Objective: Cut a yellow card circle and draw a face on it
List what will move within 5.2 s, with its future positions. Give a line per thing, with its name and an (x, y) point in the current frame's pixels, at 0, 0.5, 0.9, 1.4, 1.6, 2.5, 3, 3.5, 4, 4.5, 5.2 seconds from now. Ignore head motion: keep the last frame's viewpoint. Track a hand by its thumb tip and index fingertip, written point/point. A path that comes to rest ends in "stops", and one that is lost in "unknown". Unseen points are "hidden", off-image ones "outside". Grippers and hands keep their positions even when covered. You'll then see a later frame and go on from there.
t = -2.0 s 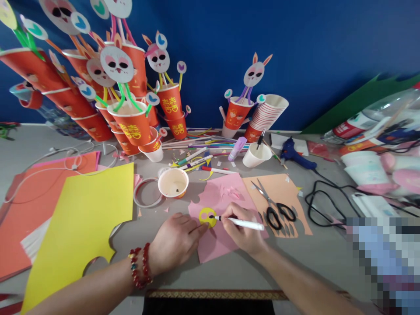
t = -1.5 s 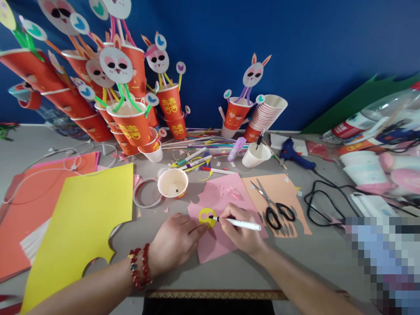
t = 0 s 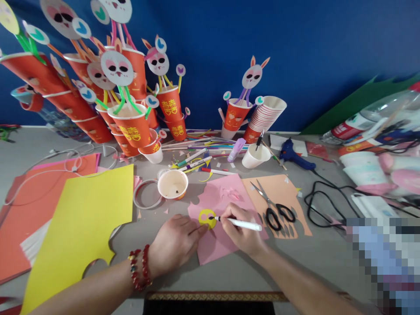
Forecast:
white marker with black tip: (238, 223) (242, 221) (238, 217) (228, 218) stops
left hand: (201, 235)/(210, 228) (201, 235)/(209, 228) (198, 234)/(208, 229) (199, 235)/(204, 232) (200, 235)/(203, 233) (200, 235)/(202, 234) (199, 236)/(202, 234) (199, 235)/(204, 233) stops
right hand: (225, 216)/(227, 225) (224, 212)/(225, 219) (220, 215)/(223, 220) (214, 216)/(218, 224) stops

